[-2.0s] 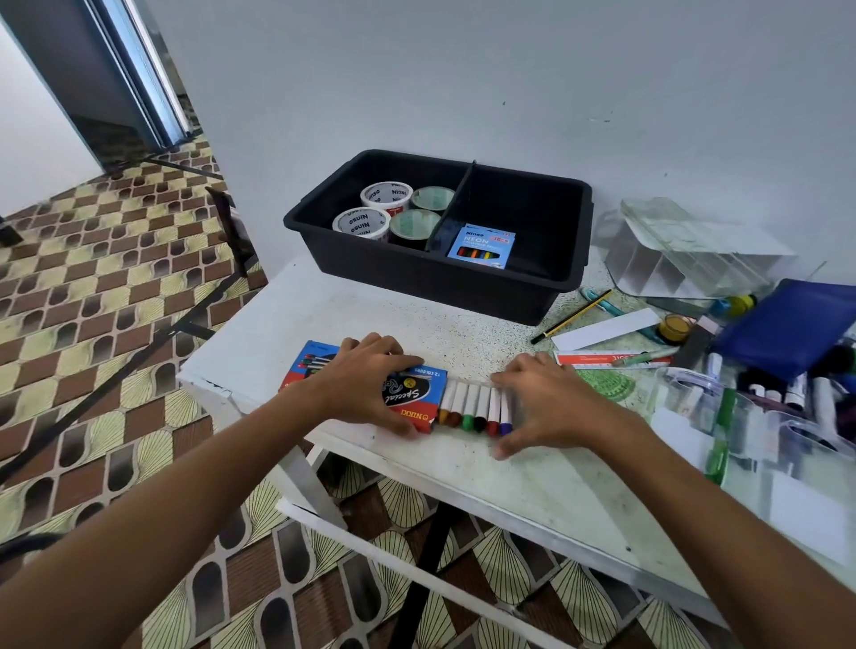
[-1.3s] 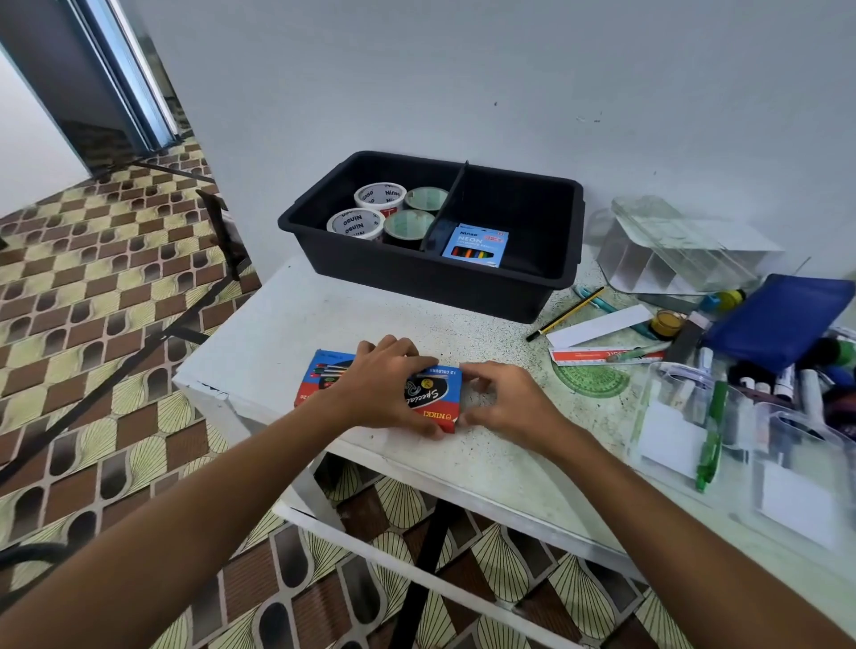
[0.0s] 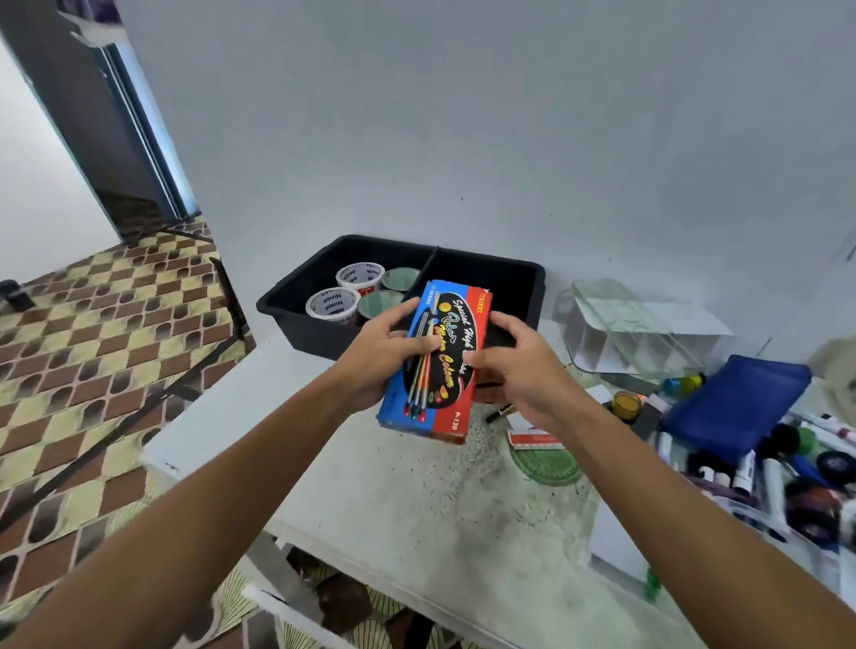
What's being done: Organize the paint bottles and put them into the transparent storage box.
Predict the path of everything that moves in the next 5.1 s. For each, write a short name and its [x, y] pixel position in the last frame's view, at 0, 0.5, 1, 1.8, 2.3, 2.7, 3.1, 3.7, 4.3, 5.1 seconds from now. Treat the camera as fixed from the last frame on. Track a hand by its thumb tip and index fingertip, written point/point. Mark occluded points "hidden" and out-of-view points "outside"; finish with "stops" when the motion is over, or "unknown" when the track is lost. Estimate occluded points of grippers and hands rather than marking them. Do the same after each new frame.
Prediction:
blue and red watercolor box: [436, 359] [473, 300] [488, 337] [493, 331] stops
transparent plastic storage tray: hidden hidden hidden outside outside outside outside outside outside [573, 442]
left hand: [438, 345]/[431, 309] [460, 299]/[459, 269] [476, 343]/[478, 312] [562, 296]/[567, 277] outside outside outside outside outside [583, 499]/[563, 392]
right hand: [460, 356]/[477, 316] [508, 282]/[511, 270] [518, 324]/[522, 309] [599, 322]/[602, 299] outside outside outside outside outside [608, 487]/[632, 429]

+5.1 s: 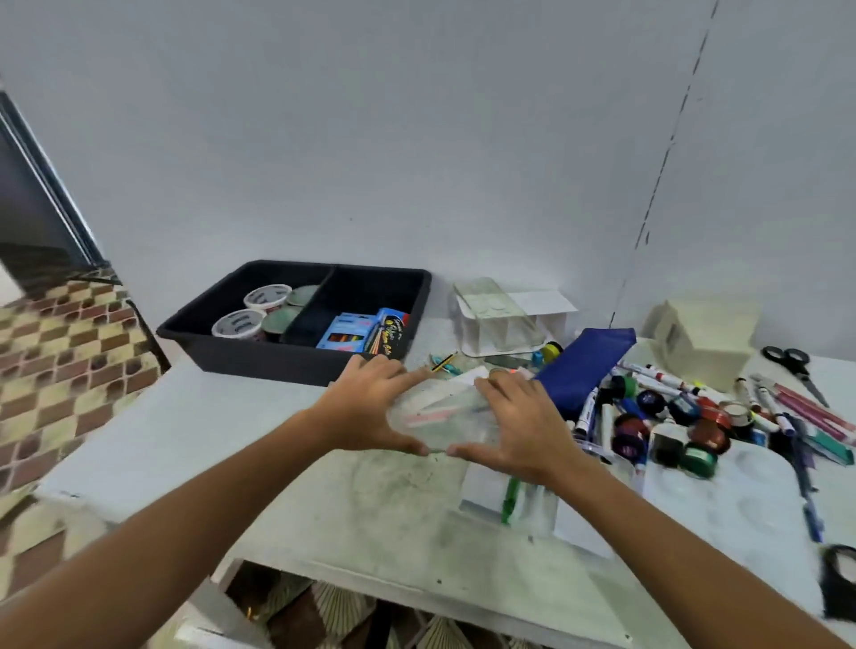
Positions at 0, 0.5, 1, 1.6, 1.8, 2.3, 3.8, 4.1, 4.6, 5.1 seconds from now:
transparent plastic storage tray: [445, 412] [343, 473] [343, 483] stops
ochre paint bottle: [497, 379] [497, 379] [497, 379] [497, 379] [497, 379] [481, 376] [276, 455] [280, 451] [275, 449] hidden
purple paint bottle: [629, 446] [629, 446] [629, 446] [629, 446] [629, 440] [586, 401] [297, 458] [299, 457] [295, 455] hidden
left hand: [429, 447]/[425, 369] [324, 499]/[337, 434] [343, 494]/[364, 434] [502, 383]/[502, 353] [501, 384]/[510, 359] [487, 378]/[486, 348] [275, 465]/[293, 439] [278, 460]/[290, 438] [281, 454]/[294, 427] [460, 435]/[469, 420]
right hand: [447, 434]/[483, 391] [324, 500]/[384, 454] [337, 494]/[374, 429] [626, 428]/[609, 397] [629, 445]/[616, 423] [589, 403]/[569, 386] [290, 455]/[290, 444] [291, 456]/[290, 444] [292, 456]/[292, 443] [505, 415]/[501, 404]

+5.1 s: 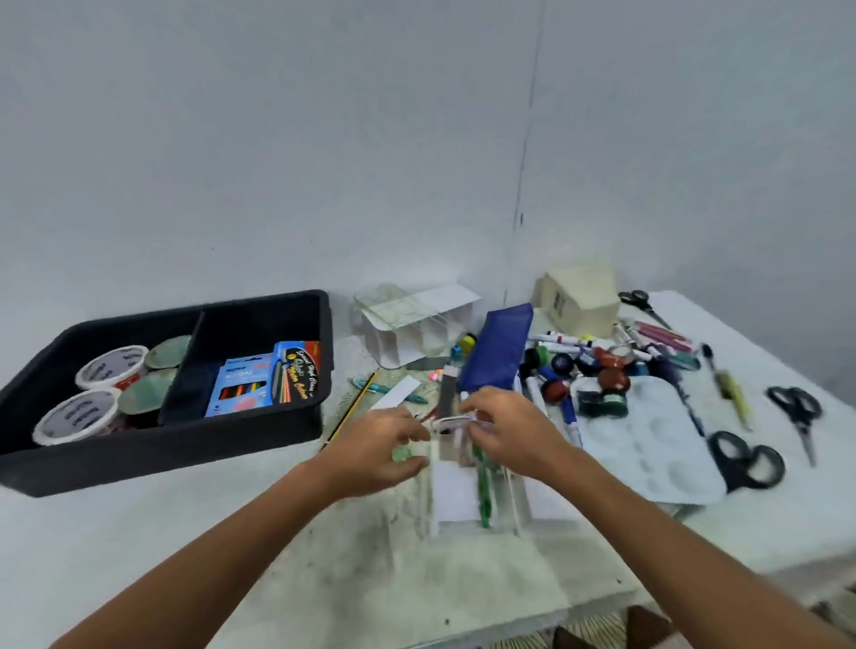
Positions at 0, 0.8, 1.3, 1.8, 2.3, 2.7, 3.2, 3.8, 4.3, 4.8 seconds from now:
black paint bottle: [590, 403] [596, 400] [541, 396] [319, 483] [272, 544] [277, 544] [279, 544] [272, 542] stops
teal green paint bottle: [614, 404] [625, 400] [578, 396] [363, 473] [308, 533] [307, 535] [310, 534] stops
red paint bottle: [555, 391] [555, 391] [555, 391] [555, 391] [555, 391] [555, 391] [555, 391] [555, 391] [562, 389] [570, 377]
left hand: [430, 456]/[430, 437] [597, 410]/[599, 379] [541, 413]/[549, 382] [323, 501]/[327, 469] [280, 553]/[282, 521] [279, 556]/[282, 525] [280, 561]/[284, 533] [402, 467]/[395, 457] [573, 389]/[555, 372] [584, 391]/[569, 364]
right hand: [465, 420]/[456, 409] [621, 410]/[621, 384] [564, 421]/[581, 393] [364, 493]/[340, 464] [309, 541]/[288, 518] [298, 542]/[287, 518] [303, 540]/[301, 520] [412, 439]/[401, 429] [621, 392]/[613, 361] [612, 381]/[609, 361]

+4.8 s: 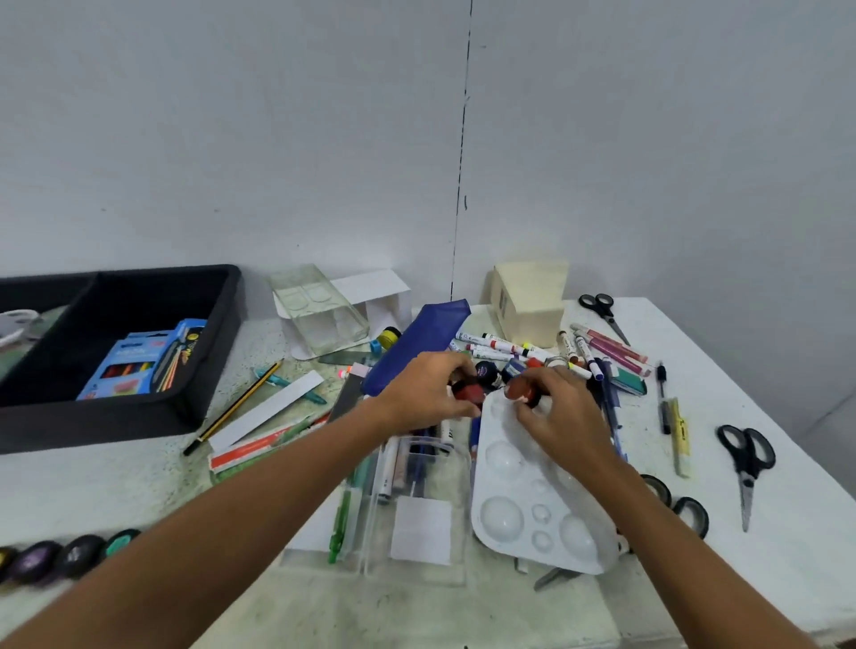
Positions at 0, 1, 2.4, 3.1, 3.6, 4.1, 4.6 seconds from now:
red paint bottle: [469, 393] [133, 529] [144, 545] stops
brown paint bottle: [523, 392] [195, 518] [201, 534] stops
dark blue paint bottle: [486, 372] [486, 372] [486, 372] [482, 370] [457, 372] [197, 449] outside
orange paint bottle: [534, 379] [534, 379] [534, 379] [535, 373] [501, 354] [236, 428] outside
left hand: [482, 412]/[474, 377] [142, 548]/[161, 503] [284, 464]/[293, 458] [489, 375]/[488, 351] [462, 382]/[469, 365] [191, 470]/[213, 436] outside
right hand: [518, 402]/[520, 378] [171, 546]/[176, 517] [327, 426]/[313, 426] [514, 367]/[541, 361] [486, 368]/[485, 336] [233, 455]/[229, 418] outside

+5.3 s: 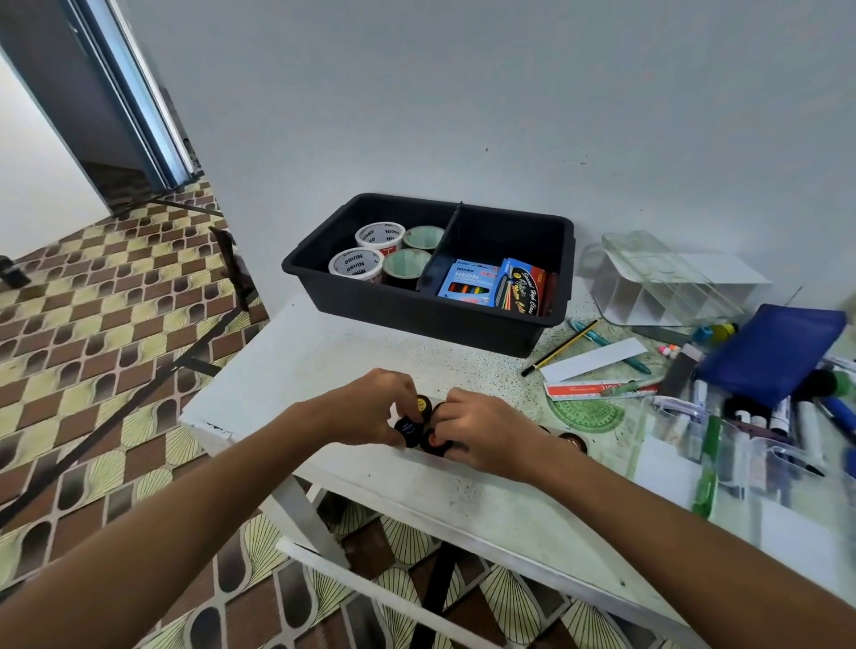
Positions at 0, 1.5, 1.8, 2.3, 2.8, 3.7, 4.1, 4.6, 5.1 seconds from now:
green paint bottle: [837, 381] [837, 381] [841, 383] outside [590, 388] [472, 449] stops
light blue paint bottle: outside outside outside outside [633, 403] [503, 459] stops
left hand: [411, 440]/[422, 420] outside [836, 391]/[827, 376] [855, 405]/outside [589, 404]/[597, 378] [469, 463]/[477, 444] [469, 458]/[472, 444] [446, 449]/[446, 427] [435, 451]/[440, 439]
right hand: [444, 454]/[440, 449] outside outside outside [637, 427]/[619, 393] [513, 477]/[489, 455] [510, 457]/[484, 446] [471, 453]/[459, 419] [464, 449]/[454, 428]

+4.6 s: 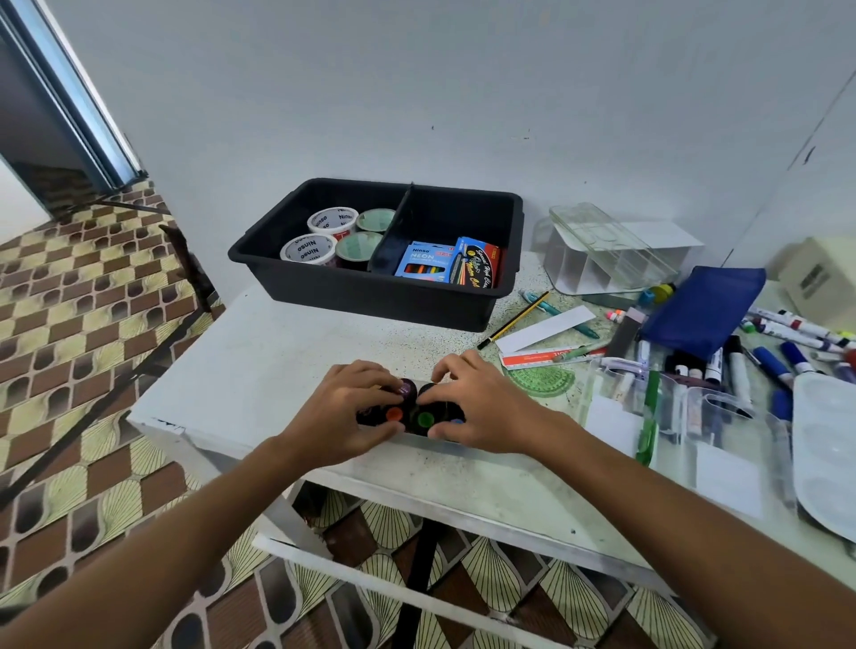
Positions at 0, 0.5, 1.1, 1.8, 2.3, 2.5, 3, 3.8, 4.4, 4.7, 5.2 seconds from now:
yellow paint bottle: [663, 292] [663, 292] [663, 292] [663, 292] [663, 292] [663, 292] [665, 295] [747, 269] [672, 271] [534, 346] [483, 422]
white paint bottle: outside outside outside outside outside outside outside outside [802, 276] [630, 343] [542, 419]
blue pencil pouch: [705, 309] [705, 309] [705, 309] [705, 309] [751, 312] [742, 316] stops
left hand: [401, 421]/[402, 401] [391, 425]/[397, 414] [578, 393]/[571, 381] [756, 345]/[712, 306] [784, 312]/[753, 302] [740, 285]/[721, 273] [669, 303]/[684, 286] [748, 288]/[752, 261] [693, 307]/[689, 266] [548, 384]/[551, 340] [493, 437]/[511, 412]
right hand: [426, 424]/[414, 393] [420, 421]/[411, 403] [611, 371]/[597, 355] outside outside outside outside outside [720, 303]/[727, 280] [576, 363]/[565, 339] [522, 438]/[507, 412]

